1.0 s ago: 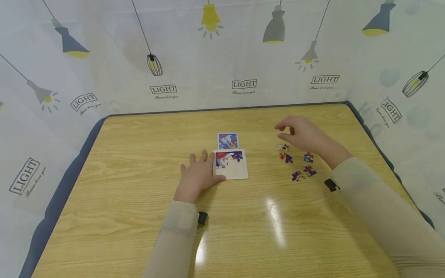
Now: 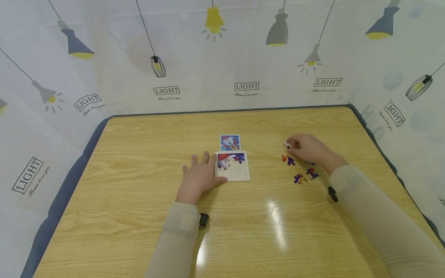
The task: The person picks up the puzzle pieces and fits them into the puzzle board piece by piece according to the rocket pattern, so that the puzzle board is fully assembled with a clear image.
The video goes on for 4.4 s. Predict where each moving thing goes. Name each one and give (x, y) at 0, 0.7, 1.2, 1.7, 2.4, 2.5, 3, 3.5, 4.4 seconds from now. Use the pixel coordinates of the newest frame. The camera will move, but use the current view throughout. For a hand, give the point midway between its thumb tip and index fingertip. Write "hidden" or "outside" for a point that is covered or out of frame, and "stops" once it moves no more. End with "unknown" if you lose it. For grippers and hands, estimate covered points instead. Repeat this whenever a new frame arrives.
white bear-face puzzle piece: (289, 145) (288, 145) (290, 150) (291, 150) (287, 143) (281, 141) (245, 145) (234, 158) (232, 163)
right hand: (283, 146) (284, 146) (285, 143) (286, 149) (281, 144) (276, 142) (244, 146) (231, 156) (231, 163)

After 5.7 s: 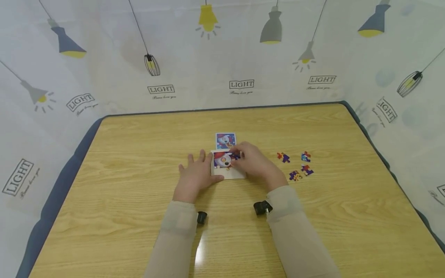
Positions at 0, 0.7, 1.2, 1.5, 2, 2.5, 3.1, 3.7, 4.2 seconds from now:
right hand: (231, 156) (281, 145) (299, 150) (304, 156) (300, 157) (282, 153) (271, 156) (287, 154) (303, 168)

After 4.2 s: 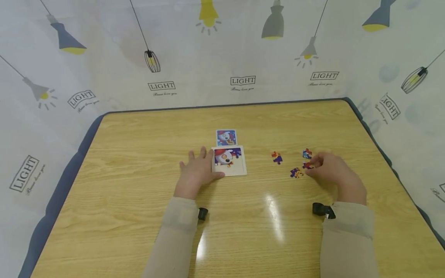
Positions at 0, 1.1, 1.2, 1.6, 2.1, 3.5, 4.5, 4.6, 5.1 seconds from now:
red and purple puzzle piece: (308, 166) (294, 155) (286, 152) (252, 152) (239, 157) stops
right hand: (304, 166) (290, 156) (282, 153) (252, 152) (240, 157) (235, 159) (251, 153) (258, 153) (283, 159)

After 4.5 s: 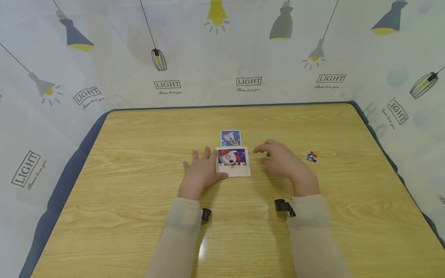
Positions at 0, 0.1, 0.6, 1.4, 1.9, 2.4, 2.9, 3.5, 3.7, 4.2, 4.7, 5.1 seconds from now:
blue and red puzzle piece: (311, 157) (311, 157) (311, 157) (311, 157) (311, 157) (311, 157) (311, 157) (312, 157) (312, 157) (312, 158) (265, 142) (232, 160)
right hand: (256, 154) (263, 155) (288, 161) (298, 160) (306, 154) (298, 169) (292, 171) (308, 154) (307, 154) (306, 153) (262, 142) (231, 159)

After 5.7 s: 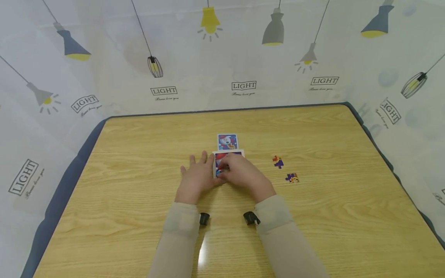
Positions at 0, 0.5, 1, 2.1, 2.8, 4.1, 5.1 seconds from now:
orange, red and purple puzzle piece: (277, 161) (277, 161) (277, 161) (277, 161) (275, 164) (272, 164) (229, 171)
right hand: (219, 171) (220, 170) (240, 156) (278, 156) (273, 161) (272, 162) (232, 170)

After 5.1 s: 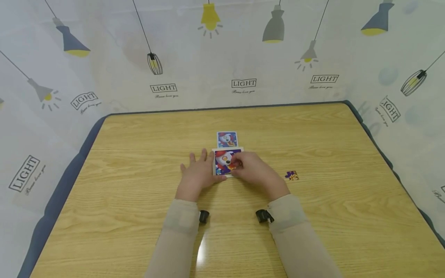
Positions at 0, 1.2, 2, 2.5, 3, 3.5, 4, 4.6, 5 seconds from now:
yellow and purple puzzle piece: (292, 176) (292, 176) (291, 175) (289, 174) (286, 177) (283, 174) (281, 174) (275, 168) (263, 159)
right hand: (231, 167) (231, 168) (285, 166) (285, 171) (283, 172) (277, 174) (278, 173) (272, 167) (260, 159)

